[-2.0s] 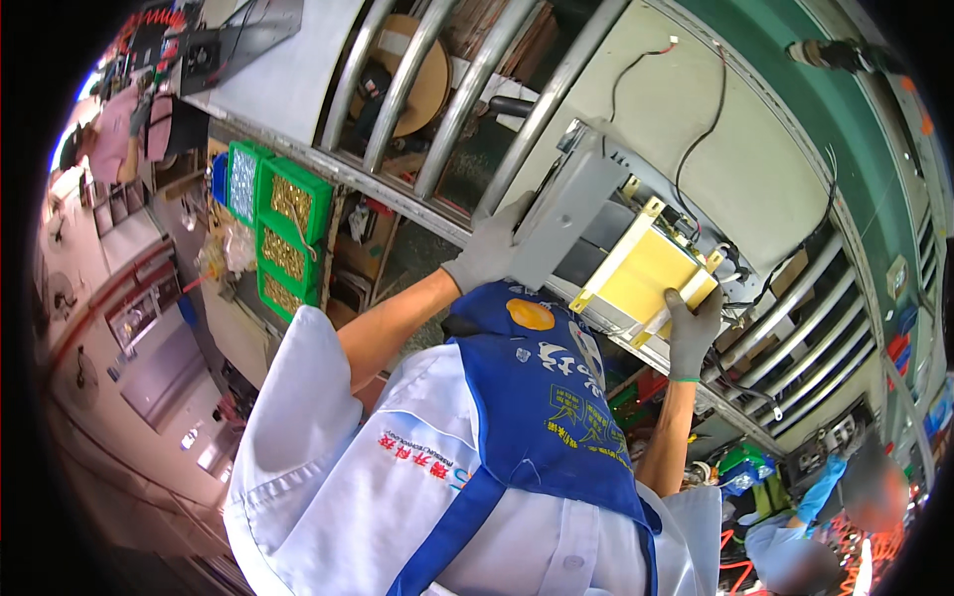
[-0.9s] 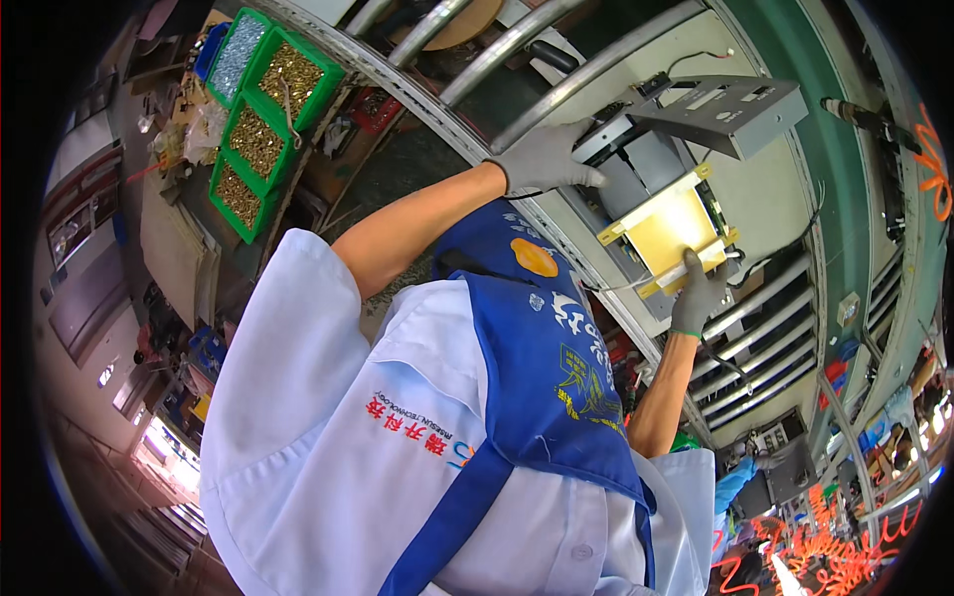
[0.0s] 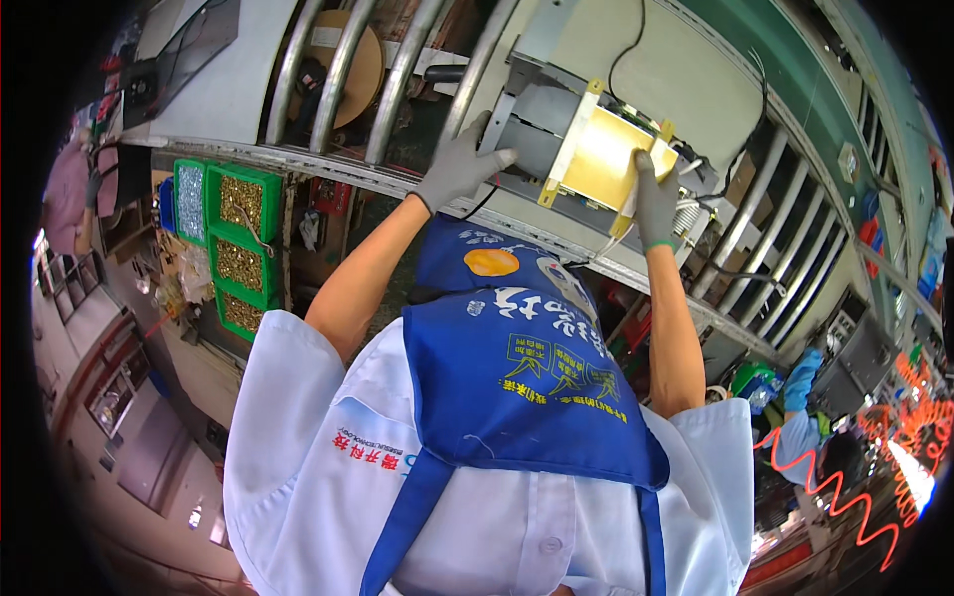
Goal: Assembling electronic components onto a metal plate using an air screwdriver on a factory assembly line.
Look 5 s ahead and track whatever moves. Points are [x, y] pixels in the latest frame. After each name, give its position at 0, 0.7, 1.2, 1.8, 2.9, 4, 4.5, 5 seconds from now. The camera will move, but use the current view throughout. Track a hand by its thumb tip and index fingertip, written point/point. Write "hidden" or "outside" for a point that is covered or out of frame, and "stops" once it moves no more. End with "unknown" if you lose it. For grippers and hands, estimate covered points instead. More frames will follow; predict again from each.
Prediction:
gray metal chassis with yellow transformer: [596, 153] [594, 159] [604, 161] [595, 157] [589, 164] [593, 166] [583, 171] [582, 160]
left hand: [512, 154]/[482, 112] [519, 154]/[484, 114] [522, 152]/[493, 114] [520, 157]/[491, 117] [525, 165]/[495, 142] [524, 167]/[496, 139] [485, 179]/[472, 133] [492, 156]/[480, 133]
right hand: [644, 155]/[655, 155] [640, 167]/[649, 171] [652, 164]/[660, 170] [643, 166]/[654, 170] [627, 183]/[649, 182] [632, 182]/[653, 183] [621, 183]/[637, 187] [633, 168]/[644, 179]

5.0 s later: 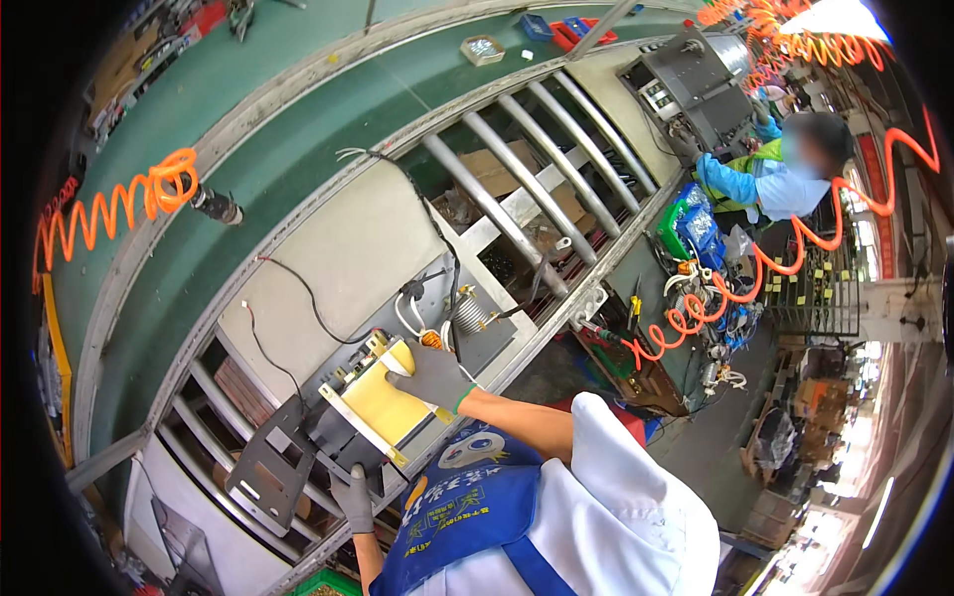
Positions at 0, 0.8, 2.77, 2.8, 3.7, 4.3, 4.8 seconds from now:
gray metal chassis with yellow transformer: [380, 405] [382, 409] [404, 420] stops
left hand: [358, 466]/[342, 456] [347, 457]/[336, 445] [410, 492]/[404, 493] [411, 493]/[405, 494] [493, 479]/[491, 469] [529, 523]/[522, 497] [540, 534]/[535, 503]
right hand: [393, 376]/[411, 355] [388, 371]/[394, 340] [529, 433]/[532, 428] [527, 432]/[530, 428] [511, 450]/[482, 450] [523, 500]/[485, 508] [497, 521]/[476, 526]

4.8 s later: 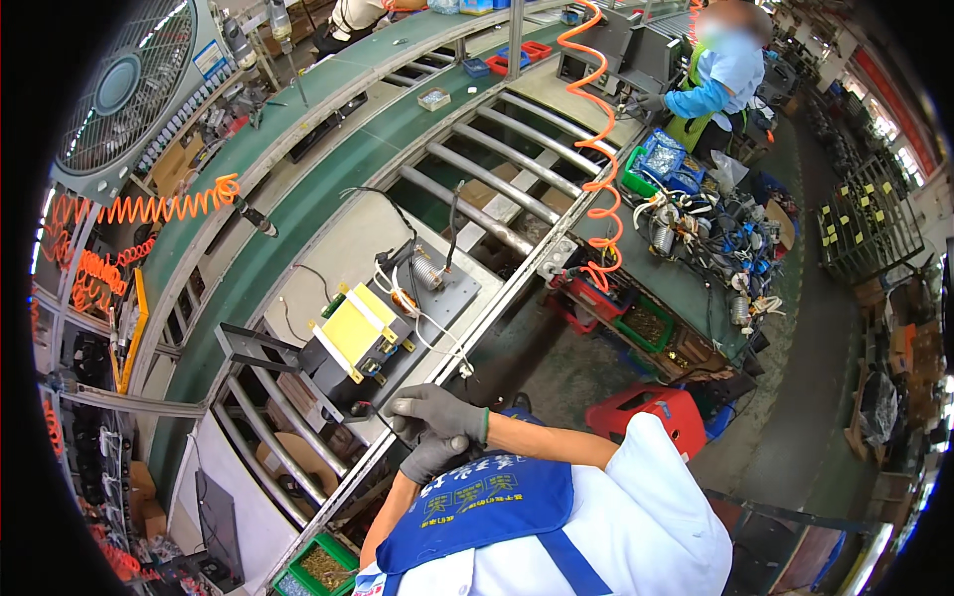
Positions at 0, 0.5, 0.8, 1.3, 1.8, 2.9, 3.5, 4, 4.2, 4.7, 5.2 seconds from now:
left hand: [459, 442]/[477, 426] [464, 444]/[468, 421] [464, 445]/[466, 422] [466, 443]/[469, 421] [484, 421]/[502, 438] [469, 434]/[483, 435] [459, 436]/[473, 438] [471, 416]/[483, 417] [467, 408]/[481, 411] [431, 347]/[439, 350] [470, 354]/[475, 355]
right hand: [398, 402]/[385, 413] [397, 409]/[421, 429] [397, 409]/[419, 428] [400, 404]/[420, 425] [428, 387]/[419, 399] [444, 366]/[458, 333] [445, 353]/[450, 359] [469, 369]/[465, 375] [470, 364]/[466, 378] [483, 335]/[470, 368] [481, 346]/[473, 371]

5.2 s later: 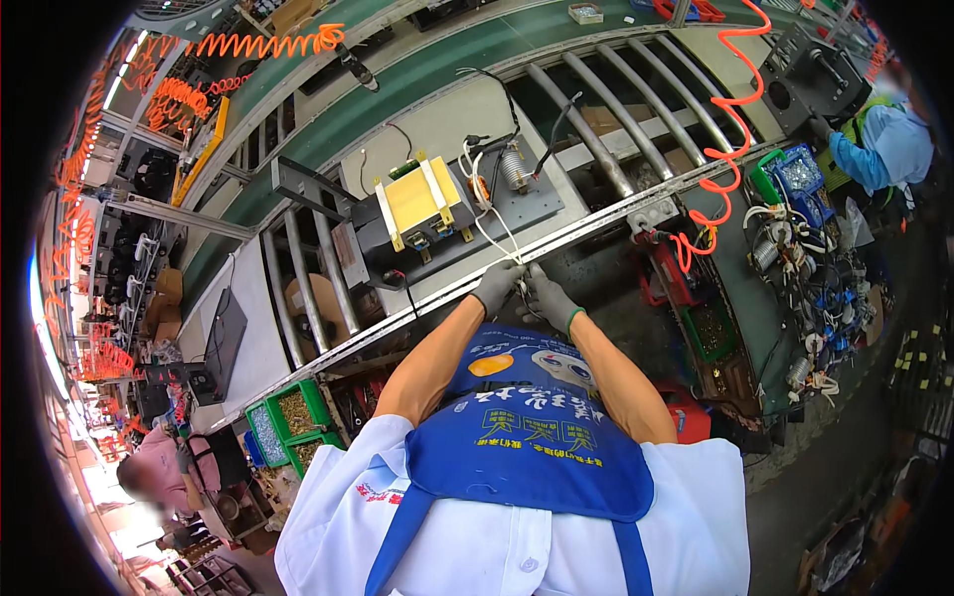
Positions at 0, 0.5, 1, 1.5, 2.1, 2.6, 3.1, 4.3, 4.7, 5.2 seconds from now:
white wire leads: [504, 243] [497, 239] [508, 234] [506, 236] [512, 245] [514, 253] [516, 262] [509, 238] stops
left hand: [522, 268]/[527, 270] [516, 267]/[524, 272] [536, 263]/[542, 267] [530, 276]/[521, 289] [413, 144]/[409, 140] [505, 262]/[496, 270] [515, 245]/[520, 245] [520, 238]/[529, 248] [517, 243]/[527, 252] [520, 248]/[528, 254]
right hand: [534, 263]/[517, 286] [534, 279]/[522, 285] [544, 275]/[543, 287] [533, 280]/[540, 279] [547, 300]/[551, 287] [569, 318]/[572, 313] [576, 331]/[578, 327] [592, 334]/[594, 330] stops

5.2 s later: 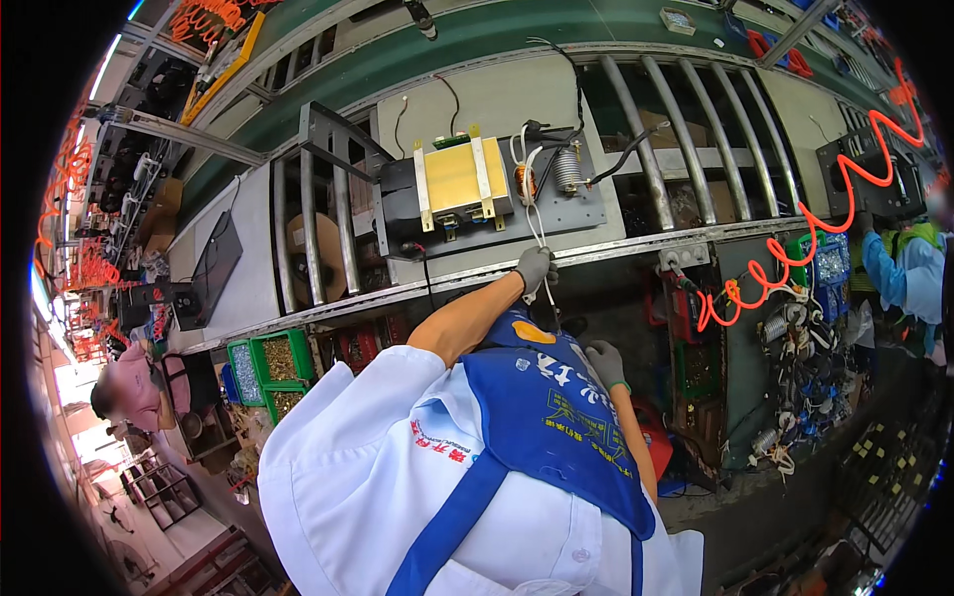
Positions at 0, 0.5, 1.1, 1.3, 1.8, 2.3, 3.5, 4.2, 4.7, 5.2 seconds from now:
left hand: [547, 249]/[553, 256] [548, 249]/[554, 258] [542, 245]/[548, 258] [537, 245]/[543, 256] [554, 259]/[553, 264] [539, 266]/[537, 271] stops

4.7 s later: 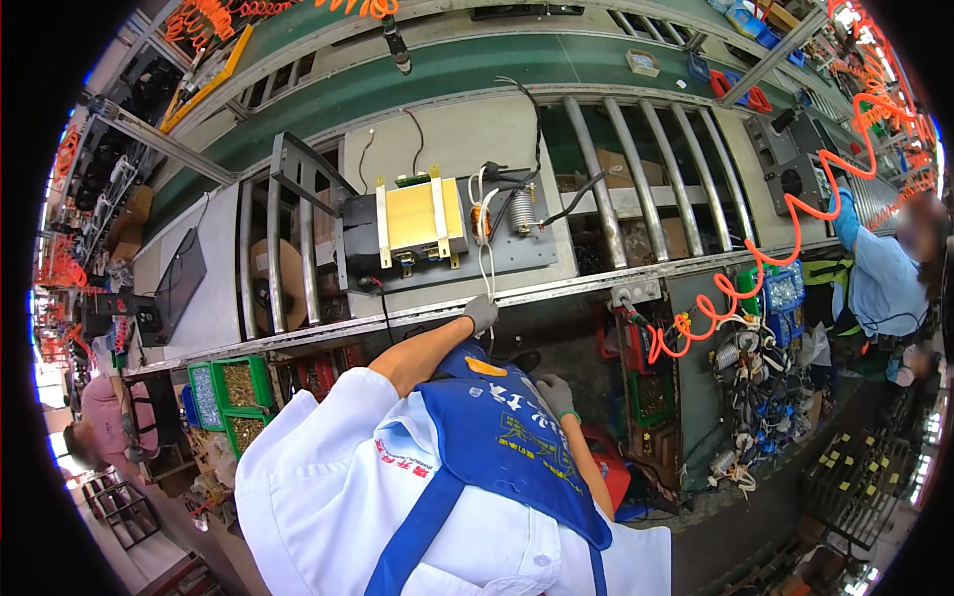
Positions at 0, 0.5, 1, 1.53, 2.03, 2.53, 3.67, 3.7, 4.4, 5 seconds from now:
white wire leads: [487, 274] [487, 275] [488, 274] [487, 275] [489, 271] [490, 275] [479, 272] [482, 273] [476, 272] [460, 284]
left hand: [494, 306]/[493, 312] [493, 304]/[490, 311] [494, 304]/[491, 308] [495, 306]/[493, 310] [497, 286]/[504, 304] [494, 281]/[508, 302] [496, 302]/[499, 304] [495, 303]/[499, 304] [487, 308]/[489, 309] [479, 311]/[476, 313]

